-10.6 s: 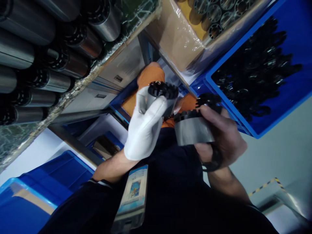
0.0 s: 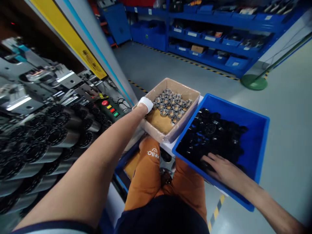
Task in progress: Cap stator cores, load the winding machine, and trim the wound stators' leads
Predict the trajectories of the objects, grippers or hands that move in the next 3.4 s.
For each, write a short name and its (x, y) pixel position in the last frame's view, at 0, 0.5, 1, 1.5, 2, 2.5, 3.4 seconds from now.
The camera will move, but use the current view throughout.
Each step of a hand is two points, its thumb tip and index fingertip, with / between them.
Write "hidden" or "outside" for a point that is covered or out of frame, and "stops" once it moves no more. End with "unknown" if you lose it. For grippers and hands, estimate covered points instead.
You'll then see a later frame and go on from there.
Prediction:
steel stator core: hidden (152, 111) (154, 159) (132, 194) (137, 200) (135, 204) (136, 202)
steel stator core: hidden hidden (155, 173) (145, 197) (130, 231) (132, 228) hidden
handful of black plastic end caps: (209, 165) (214, 165) (221, 164) outside (144, 228) (149, 218) (156, 215)

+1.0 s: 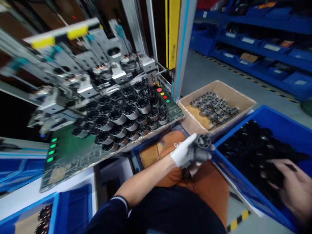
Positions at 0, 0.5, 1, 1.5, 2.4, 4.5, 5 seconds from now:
steel stator core: (202, 144) (186, 163) (187, 169) (188, 170) (187, 170) hidden (180, 166)
steel stator core: (201, 156) (193, 170) (184, 187) (187, 185) hidden hidden (181, 186)
handful of black plastic end caps: (274, 174) (205, 191) (209, 185) (210, 182) (208, 185) (195, 187) (200, 182)
left hand: (201, 135)/(211, 146) (191, 173)/(193, 156) (177, 158)/(194, 162) (181, 165)/(194, 165) (207, 208)/(195, 162) unknown
right hand: (275, 158)/(265, 165) (188, 182)/(193, 180) (190, 185)/(196, 167) (189, 182)/(199, 167) (195, 183)/(196, 163) (180, 185)/(190, 169) (182, 187)/(190, 178)

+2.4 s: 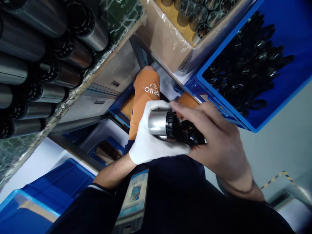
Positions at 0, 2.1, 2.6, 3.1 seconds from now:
steel stator core: (160, 123) hidden (150, 119) (158, 117)
steel stator core: hidden hidden (154, 145) (160, 137)
handful of black plastic end caps: (191, 133) (173, 140) (179, 133) (172, 126)
right hand: (174, 134)/(173, 108) (155, 141)/(163, 121) (155, 147)/(166, 131) (168, 127)/(153, 110)

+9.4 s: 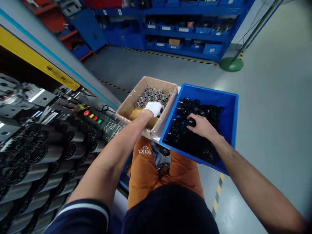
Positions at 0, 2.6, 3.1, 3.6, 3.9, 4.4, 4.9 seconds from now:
steel stator core: hidden hidden hidden (125, 178) (121, 173) (126, 181) (132, 188)
steel stator core: hidden hidden hidden (131, 196) (141, 208) stops
handful of black plastic end caps: (192, 122) (145, 201) (141, 206) (145, 199) (153, 205) (149, 200) (146, 194)
right hand: (190, 126)/(189, 120) (137, 206)/(137, 196) (136, 211)/(130, 196) (139, 206)/(135, 187) (143, 222)/(140, 195) unknown

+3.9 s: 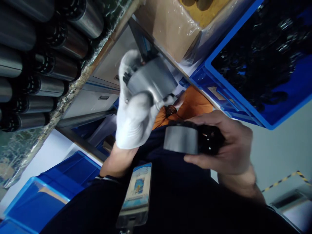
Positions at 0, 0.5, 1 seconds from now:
steel stator core: (151, 80) (156, 100) (159, 113)
steel stator core: (181, 138) (177, 137) (173, 135)
handful of black plastic end caps: (211, 140) (208, 133) (206, 125)

